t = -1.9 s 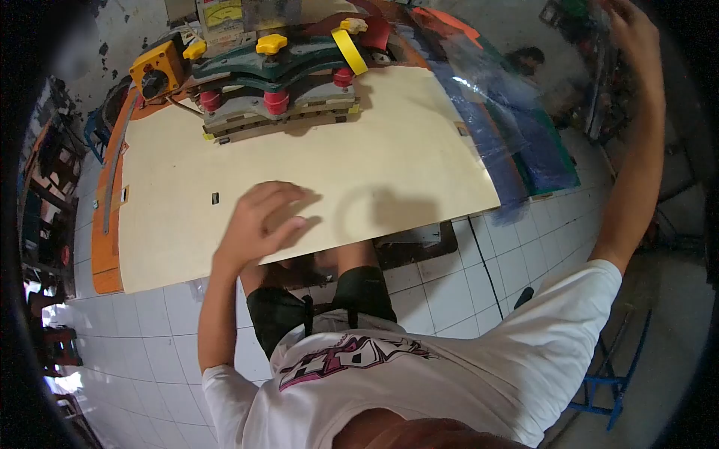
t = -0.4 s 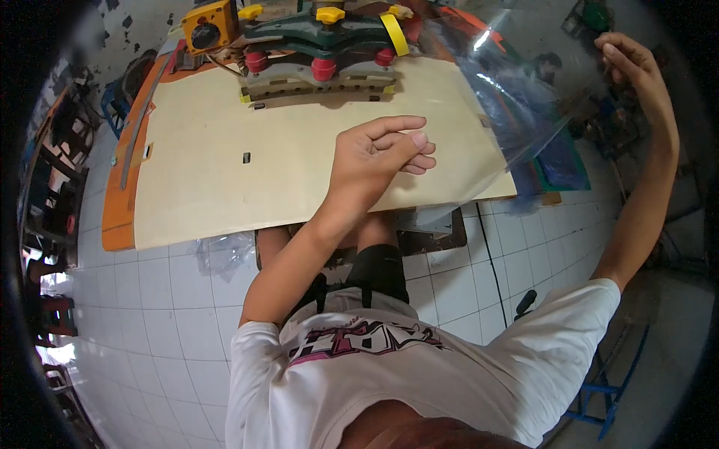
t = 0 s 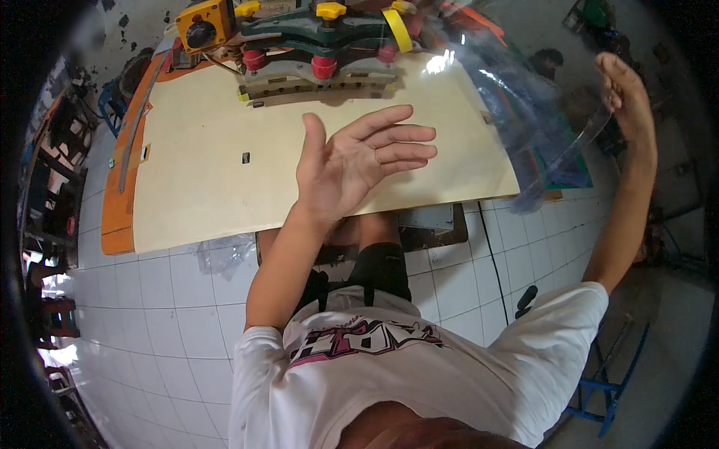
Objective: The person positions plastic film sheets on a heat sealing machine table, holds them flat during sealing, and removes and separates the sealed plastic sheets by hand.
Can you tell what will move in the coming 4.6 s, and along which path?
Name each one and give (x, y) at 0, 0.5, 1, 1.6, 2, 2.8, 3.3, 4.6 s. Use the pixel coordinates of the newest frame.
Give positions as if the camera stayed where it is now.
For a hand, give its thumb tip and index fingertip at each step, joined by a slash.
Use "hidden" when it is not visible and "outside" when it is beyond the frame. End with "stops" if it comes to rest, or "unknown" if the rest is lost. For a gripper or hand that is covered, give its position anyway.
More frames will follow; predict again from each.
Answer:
wide clear plastic sheet: (494, 118) (414, 161) (352, 162) (321, 161) (317, 160) (316, 158) stops
left hand: (300, 115)/(413, 112) (387, 219)/(394, 213) (304, 224)/(304, 228) (266, 226)/(258, 225) (259, 230)/(249, 228) (256, 228)/(246, 223) (256, 228)/(248, 223) (249, 129)/(253, 118)
right hand: (608, 59)/(594, 58) (493, 217)/(488, 217) (436, 217)/(435, 213) (407, 204)/(411, 198) (405, 209)/(410, 200) (405, 208)/(409, 202) (405, 208)/(411, 200) (370, 129)/(368, 103)

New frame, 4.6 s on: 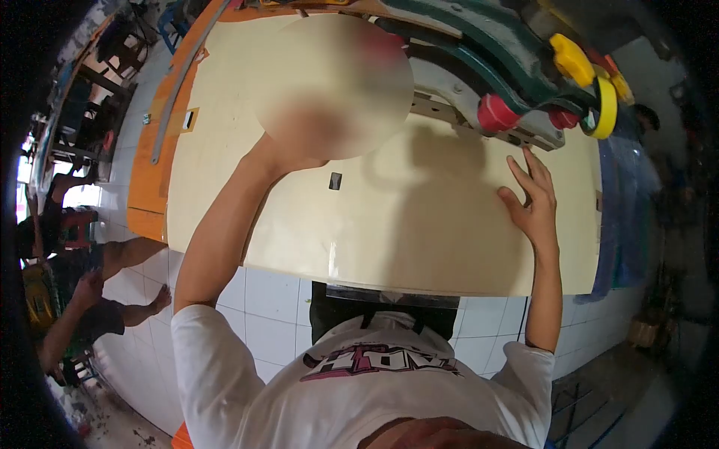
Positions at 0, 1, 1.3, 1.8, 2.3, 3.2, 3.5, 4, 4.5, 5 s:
left hand: (348, 140)/(355, 123) (345, 134)/(352, 120) (346, 135)/(353, 121) (347, 136)/(352, 122) (347, 134)/(357, 115) (348, 133)/(354, 117) (348, 133)/(354, 117) (352, 136)/(359, 119) (343, 131)/(334, 124) (351, 135)/(342, 126)
right hand: (500, 190)/(510, 158) (501, 187)/(511, 158) (501, 187)/(512, 158) (501, 187)/(511, 158) (502, 187)/(513, 156) (504, 189)/(515, 159) (503, 189)/(517, 160) (507, 189)/(518, 163) (608, 217)/(617, 219) (629, 213)/(625, 227)

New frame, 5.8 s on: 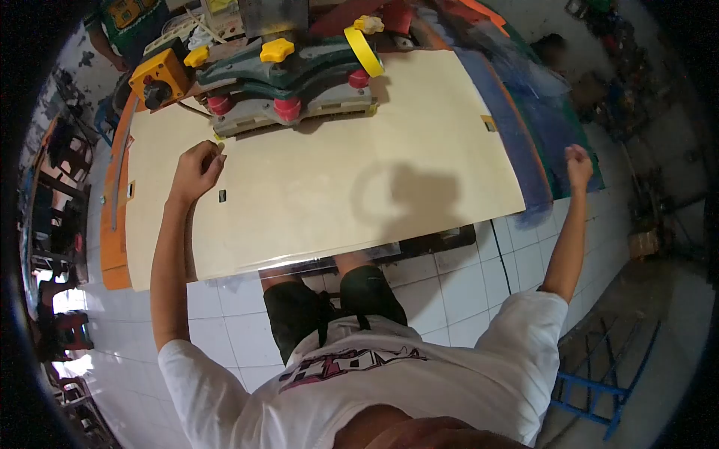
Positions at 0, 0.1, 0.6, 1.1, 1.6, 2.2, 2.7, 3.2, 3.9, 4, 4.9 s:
long clear plastic strip: (528, 101) (516, 108) (513, 102) (521, 99) (520, 90) (523, 51) (395, 201) (478, 300) (285, 148) (287, 148) (291, 146)
left hand: (220, 157)/(214, 155) (220, 157)/(214, 155) (219, 160)/(212, 157) (215, 162)/(211, 159) (216, 161)/(212, 158) (217, 161)/(211, 159) (348, 276)/(361, 213) (321, 326)/(316, 317) (136, 176)/(127, 151) (158, 175)/(146, 154) (176, 169)/(162, 161)
right hand: (569, 148)/(573, 149) (537, 155)/(545, 152) (518, 160)/(532, 156) (542, 158)/(544, 157) (555, 141)/(555, 141) (587, 40)/(582, 46) (439, 264)/(431, 260) unknown

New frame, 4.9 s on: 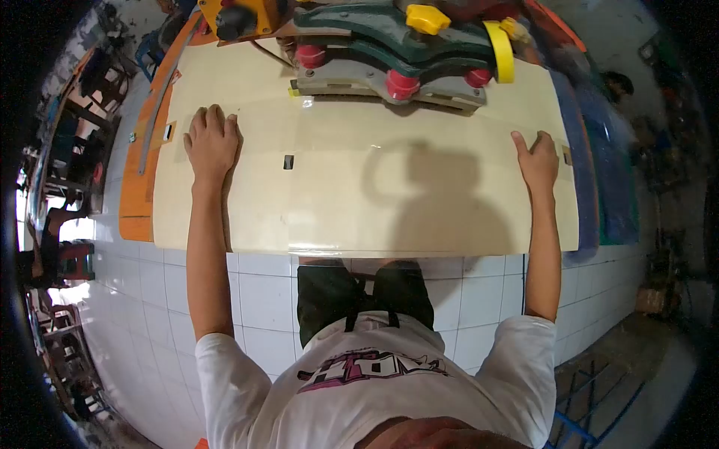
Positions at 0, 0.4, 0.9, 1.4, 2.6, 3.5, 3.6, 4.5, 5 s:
left hand: (232, 117)/(214, 105) (243, 119)/(210, 113) (236, 112)/(200, 107) (231, 108)/(200, 102) (229, 113)/(196, 110) unknown

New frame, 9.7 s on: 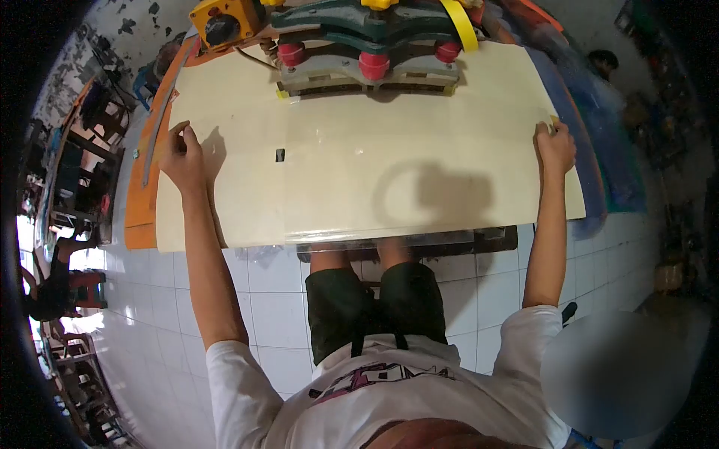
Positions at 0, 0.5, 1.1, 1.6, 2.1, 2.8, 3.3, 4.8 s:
wide clear plastic sheet: (368, 168) (368, 168) (368, 168) (368, 168) (368, 168) (368, 168) (367, 175) (386, 222)
long clear plastic strip: (368, 116) (368, 116) (368, 116) (366, 113) (310, 200) (369, 113) (369, 114) (386, 158)
left hand: (186, 127)/(189, 122) (189, 128)/(190, 124) (211, 129)/(209, 120) (219, 129)/(215, 118) (230, 128)/(217, 115) (236, 128)/(227, 115) (233, 128)/(227, 109) (264, 142)/(256, 129)
right hand: (542, 125)/(557, 122) (532, 121)/(551, 124) (520, 124)/(540, 130) (526, 120)/(544, 116) (575, 265)/(588, 270) (478, 137)/(478, 103) (482, 134)/(484, 122) (517, 137)/(523, 116)

